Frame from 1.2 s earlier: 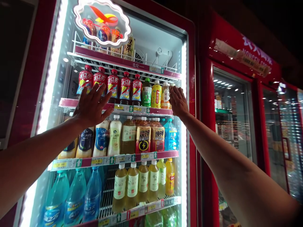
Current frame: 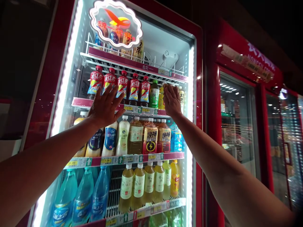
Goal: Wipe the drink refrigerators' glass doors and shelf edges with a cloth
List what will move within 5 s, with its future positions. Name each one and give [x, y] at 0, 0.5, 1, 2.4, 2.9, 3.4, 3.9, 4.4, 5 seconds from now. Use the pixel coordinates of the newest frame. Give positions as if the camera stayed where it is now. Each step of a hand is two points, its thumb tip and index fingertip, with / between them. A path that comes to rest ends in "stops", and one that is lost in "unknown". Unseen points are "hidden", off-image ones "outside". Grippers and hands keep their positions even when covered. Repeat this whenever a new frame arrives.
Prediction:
small brownish wiping cloth: [169, 95] [165, 97] [160, 96] [141, 96] [135, 95] [132, 91] [121, 92] [114, 93] [104, 85]
left hand: [125, 109]/[126, 92] [125, 109]/[126, 93] [124, 109]/[126, 94] [119, 104]/[115, 87] [108, 102]/[112, 91] [103, 97]/[103, 83] [87, 93]/[86, 78] [80, 92]/[76, 73] [75, 94]/[67, 68]
right hand: [166, 97]/[164, 88] [160, 99]/[157, 90] [154, 99]/[151, 90] [137, 99]/[133, 89] [128, 97]/[124, 88] [125, 95]/[121, 84] [115, 95]/[112, 84] [106, 95]/[103, 84] [96, 89]/[90, 78]

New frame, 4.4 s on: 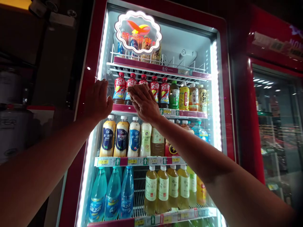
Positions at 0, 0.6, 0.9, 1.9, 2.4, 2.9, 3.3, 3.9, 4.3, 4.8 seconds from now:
small brownish wiping cloth: [139, 96] [131, 90] [129, 86] [113, 86] [121, 81] [122, 88] [133, 88] [149, 88] [158, 91] [160, 95]
left hand: [111, 98]/[108, 81] [107, 99]/[101, 77] [104, 99]/[97, 74] [103, 99]/[98, 76] [105, 98]/[99, 78] [110, 99]/[107, 79] [111, 99]/[108, 81] [112, 98]/[109, 82] [114, 99]/[112, 84] [117, 102]/[117, 88]
right hand: [133, 99]/[129, 89] [124, 95]/[119, 85] [120, 91]/[115, 81] [105, 88]/[100, 78] [112, 85]/[107, 76] [117, 91]/[112, 81] [127, 90]/[121, 81] [141, 92]/[136, 83] [151, 94]/[147, 85] [156, 98]/[151, 89]

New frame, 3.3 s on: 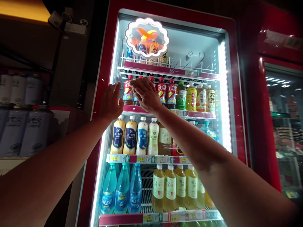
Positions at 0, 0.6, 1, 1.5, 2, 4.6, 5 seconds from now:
small brownish wiping cloth: [142, 90] [157, 90] [166, 92] [168, 96] [183, 98] [225, 96] [222, 90]
left hand: [122, 100]/[120, 84] [123, 99]/[121, 85] [125, 101]/[124, 87] [128, 103]/[128, 90] [130, 104]/[128, 90] unknown
right hand: [137, 92]/[132, 83] [150, 94]/[145, 85] [159, 96]/[155, 87] [164, 99]/[159, 91] [179, 100]/[173, 90] [220, 96]/[217, 85] [217, 91]/[214, 81]

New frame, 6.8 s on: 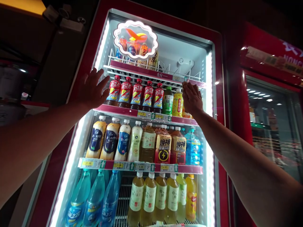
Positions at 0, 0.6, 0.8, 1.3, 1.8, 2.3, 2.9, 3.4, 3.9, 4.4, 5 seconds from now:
small brownish wiping cloth: [189, 93] [176, 93] [177, 90] [168, 90] [162, 89] [160, 85] [152, 88] [144, 85] [136, 83] [130, 83] [122, 80]
left hand: [110, 89]/[109, 77] [110, 88]/[109, 78] [109, 88]/[109, 78] [109, 89]/[109, 77] [107, 89]/[108, 75] [108, 89]/[108, 75] [107, 89]/[108, 75] [107, 89]/[107, 75] [106, 89]/[105, 75] stops
right hand: [183, 94]/[182, 84] [172, 93]/[169, 83] [170, 90]/[169, 80] [164, 89]/[162, 78] [155, 91]/[152, 79] [153, 87]/[151, 77] [144, 89]/[142, 79] [137, 85]/[135, 76] [130, 84]/[127, 75] [123, 84]/[119, 75] [114, 80]/[110, 71]

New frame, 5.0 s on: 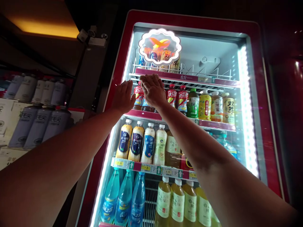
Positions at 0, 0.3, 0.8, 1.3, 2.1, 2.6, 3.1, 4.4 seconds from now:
small brownish wiping cloth: [150, 86] [149, 85] [142, 78] [140, 78] [158, 79] [180, 79] [191, 81] [209, 90]
left hand: [135, 95]/[132, 82] [134, 94]/[130, 81] [133, 94]/[130, 80] [131, 96]/[129, 79] [135, 96]/[134, 83] [136, 96]/[137, 85] stops
right hand: [142, 87]/[138, 79] [140, 87]/[137, 79] [135, 82]/[132, 74] [135, 78]/[131, 70] [152, 80]/[149, 70] [170, 79]/[168, 70] [186, 80]/[184, 71] [202, 91]/[197, 81]

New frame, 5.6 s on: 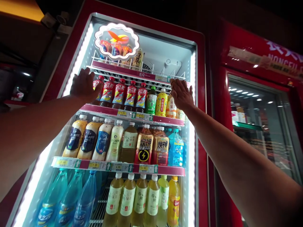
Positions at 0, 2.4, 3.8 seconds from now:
small brownish wiping cloth: [178, 89] hidden [141, 71]
left hand: [102, 84]/[94, 73] [101, 85]/[97, 72] [101, 77]/[101, 70]

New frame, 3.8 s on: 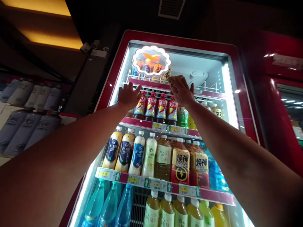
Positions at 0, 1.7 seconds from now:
small brownish wiping cloth: [177, 85] [149, 80]
left hand: [142, 93]/[140, 86] [134, 97]/[134, 87]
right hand: [171, 85]/[169, 79] [146, 81]/[145, 74]

